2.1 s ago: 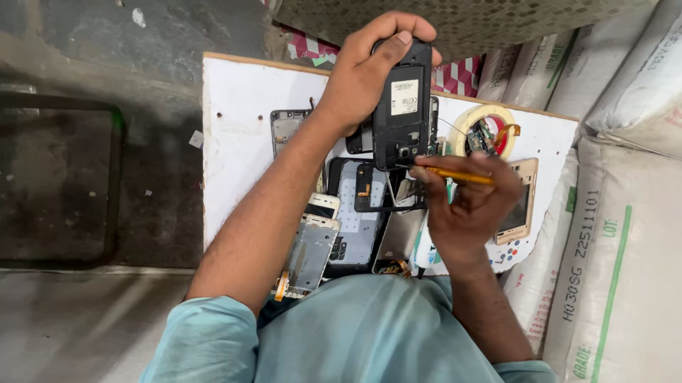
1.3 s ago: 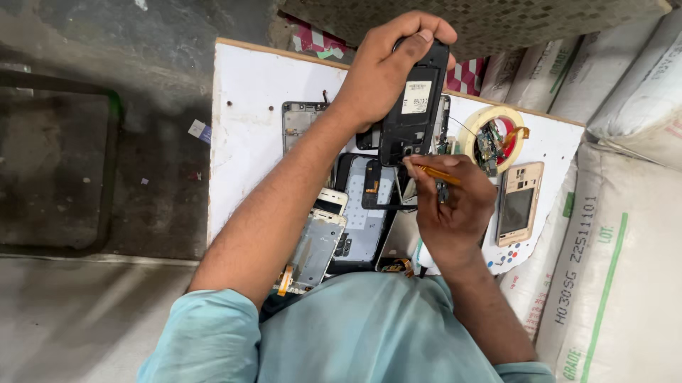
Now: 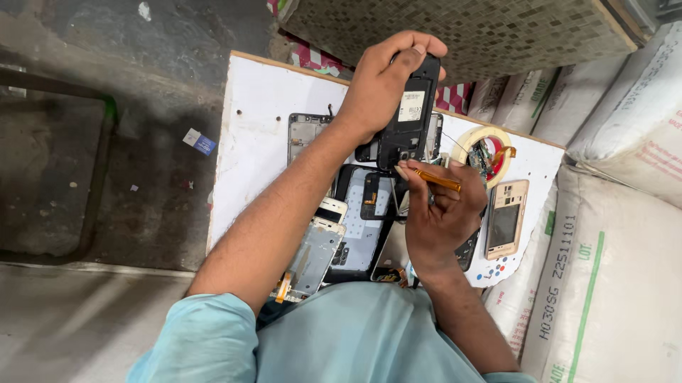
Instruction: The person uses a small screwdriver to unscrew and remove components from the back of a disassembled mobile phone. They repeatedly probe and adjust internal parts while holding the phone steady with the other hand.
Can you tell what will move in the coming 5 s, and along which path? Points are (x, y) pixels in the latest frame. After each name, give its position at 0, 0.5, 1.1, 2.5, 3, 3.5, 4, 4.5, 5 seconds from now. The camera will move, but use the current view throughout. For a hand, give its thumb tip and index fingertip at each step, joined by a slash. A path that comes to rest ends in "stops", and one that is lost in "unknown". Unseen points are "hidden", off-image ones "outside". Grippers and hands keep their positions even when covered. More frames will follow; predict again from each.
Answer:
black phone with white label: (409, 112) (382, 118) (376, 133) (398, 108) (373, 128) (351, 141) (335, 149) (332, 160) (332, 163)
small orange screwdriver: (432, 178) (479, 202) (410, 218) (441, 214) (411, 228) (389, 240) (358, 241) (339, 236) (349, 237)
left hand: (418, 47)/(440, 52) (371, 55)/(390, 53) (351, 44)/(399, 73) (396, 144)/(412, 118) (372, 165)/(384, 150) (351, 177)/(362, 160) (336, 186)/(345, 171) (330, 194)/(334, 187) (328, 195)/(333, 185)
right hand: (415, 173)/(454, 164) (480, 190)/(531, 175) (363, 197)/(391, 179) (428, 204)/(442, 208) (399, 214)/(410, 221) (376, 228)/(388, 232) (347, 235)/(363, 234) (354, 254)/(350, 242) (338, 244)/(352, 234)

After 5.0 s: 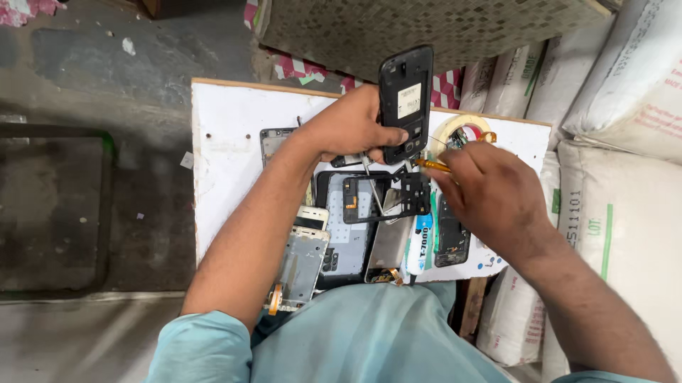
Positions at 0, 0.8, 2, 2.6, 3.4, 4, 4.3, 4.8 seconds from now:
black phone with white label: (406, 104) (406, 105) (393, 80) (393, 89) (388, 81) (389, 103) (390, 103) (393, 120)
small orange screwdriver: (442, 167) (451, 176) (539, 222) (537, 239) (535, 261) (515, 275) (519, 277) (517, 281)
left hand: (404, 138)/(407, 129) (403, 144)/(406, 135) (396, 82)/(396, 76) (397, 89)/(394, 83) (385, 97)/(386, 68) (391, 108)/(395, 86) (391, 111)/(395, 85) (386, 134)/(392, 116)
right hand: (431, 176)/(446, 163) (435, 176)/(447, 177) (552, 221)/(550, 210) outside (550, 255)/(556, 236) (509, 276)/(539, 258) (516, 276)/(544, 263) (514, 281)/(543, 269)

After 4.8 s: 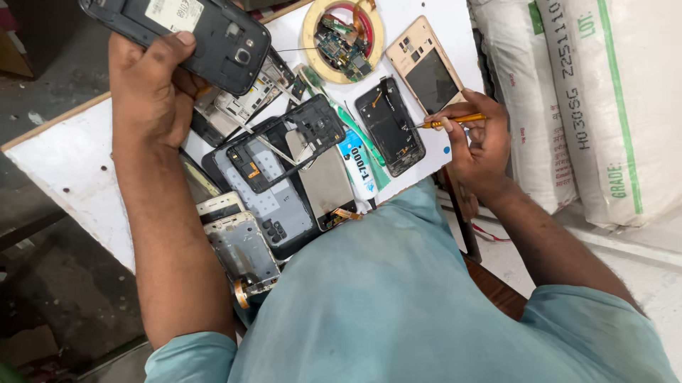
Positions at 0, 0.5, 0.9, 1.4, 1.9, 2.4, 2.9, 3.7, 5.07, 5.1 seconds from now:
black phone with white label: (179, 23) (205, 43) (225, 36) (238, 36) (250, 39) (249, 35) (249, 36) (248, 38) (259, 47) (259, 47)
small orange screwdriver: (448, 121) (463, 122) (373, 95) (344, 74) (342, 69) (341, 63) (341, 69) (334, 83) (336, 103) (336, 103)
left hand: (182, 45)/(178, 19) (209, 66)/(213, 28) (216, 48)/(228, 21) (213, 39)/(231, 28) (222, 42)/(238, 35) (218, 36)/(240, 35) (219, 37)/(240, 34) (222, 35)/(244, 36) (236, 46)/(255, 44) (236, 46)/(255, 44)
right hand: (448, 122)/(466, 91) (468, 115)/(490, 84) (384, 81)/(399, 38) (347, 58)/(364, 24) (345, 55)/(363, 21) (346, 49)/(366, 19) (346, 61)/(372, 29) (339, 79)/(365, 48) (343, 105)/(368, 74) (343, 104)/(368, 72)

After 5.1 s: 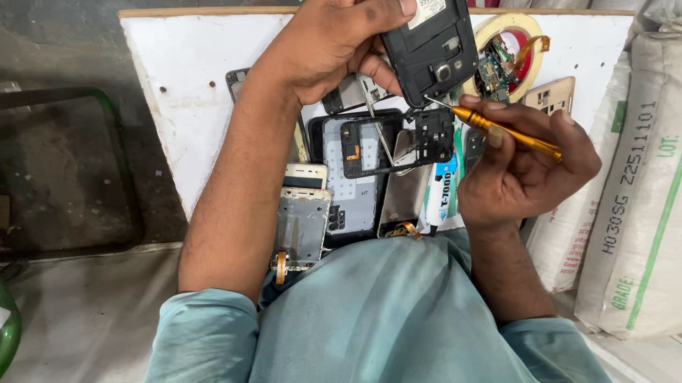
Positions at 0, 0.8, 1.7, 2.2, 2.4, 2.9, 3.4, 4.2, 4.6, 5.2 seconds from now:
black phone with white label: (424, 21) (417, 15) (412, 21) (415, 30) (417, 31) (416, 31) (417, 34) (413, 38) stops
small orange screwdriver: (494, 128) (482, 105) (483, 117) (487, 129) (491, 131) (484, 147) (477, 142) (484, 139) (484, 139) (477, 147)
left hand: (406, 7)/(417, 14) (393, 1)/(403, 12) (390, 8)/(399, 16) (393, 17)/(404, 26) (395, 16)/(406, 25) (393, 15)/(407, 23) (394, 21)/(407, 28) (396, 24)/(407, 19) (395, 26)/(407, 23) (398, 29)/(406, 27)
right hand: (503, 133)/(561, 114) (504, 100)/(536, 78) (496, 113)/(542, 97) (496, 128)/(545, 118) (501, 129)/(548, 119) (497, 147)/(545, 136) (485, 144)/(530, 133) (495, 139)/(538, 129) (493, 138)/(536, 130) (486, 145)/(531, 138)

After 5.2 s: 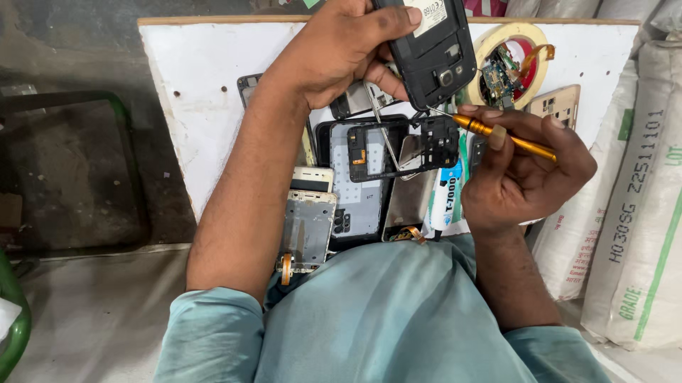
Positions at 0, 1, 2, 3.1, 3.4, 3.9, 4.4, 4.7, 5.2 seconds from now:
black phone with white label: (426, 27) (425, 29) (423, 31) (418, 22) (420, 17) (421, 17) (414, 19) (406, 3) outside
small orange screwdriver: (492, 133) (484, 137) (485, 127) (454, 122) (461, 120) (469, 121) (477, 123) (459, 110) (460, 116)
left hand: (413, 16)/(421, 16) (418, 22)/(425, 22) (424, 32)/(436, 29) (417, 32)/(430, 24) (414, 28)/(430, 21) (416, 30)/(425, 32) (404, 24)/(417, 22) (399, 6)/(413, 2) (406, 41)/(412, 28)
right hand: (501, 132)/(550, 122) (477, 135)/(517, 112) (455, 132)/(505, 116) (442, 103)/(451, 101) (452, 112)/(464, 99) (441, 117)/(438, 100) (432, 123)/(444, 108) (433, 97)/(464, 90) (484, 146)/(473, 120)

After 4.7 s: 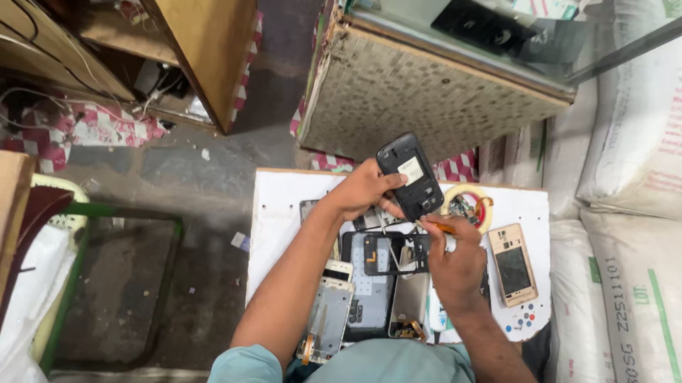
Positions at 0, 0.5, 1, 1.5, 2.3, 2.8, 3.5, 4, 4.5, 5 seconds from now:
black phone with white label: (410, 177) (409, 175) (402, 169) (402, 161) (399, 156) (409, 164) (403, 163) (401, 171) (405, 172) (410, 177)
small orange screwdriver: (444, 228) (445, 229) (430, 229) (438, 214) (437, 213) (440, 213) (438, 203) (439, 209) (432, 200) (432, 203)
left hand: (406, 178)/(414, 177) (412, 194)/(414, 188) (404, 185)/(408, 180) (403, 178)/(405, 169) (401, 170)/(405, 161) (411, 181)/(417, 171) (404, 173)/(411, 169) (401, 171)/(405, 174) (406, 170)/(410, 174) (403, 174)/(413, 174)
right hand: (429, 222)/(445, 216) (461, 247)/(452, 231) (446, 245)/(447, 239) (456, 232)/(445, 211) (430, 214)/(437, 221) (449, 229)/(445, 214) (441, 204)/(442, 203) (423, 198)/(429, 202) (425, 199)/(435, 200) (428, 202)/(429, 203)

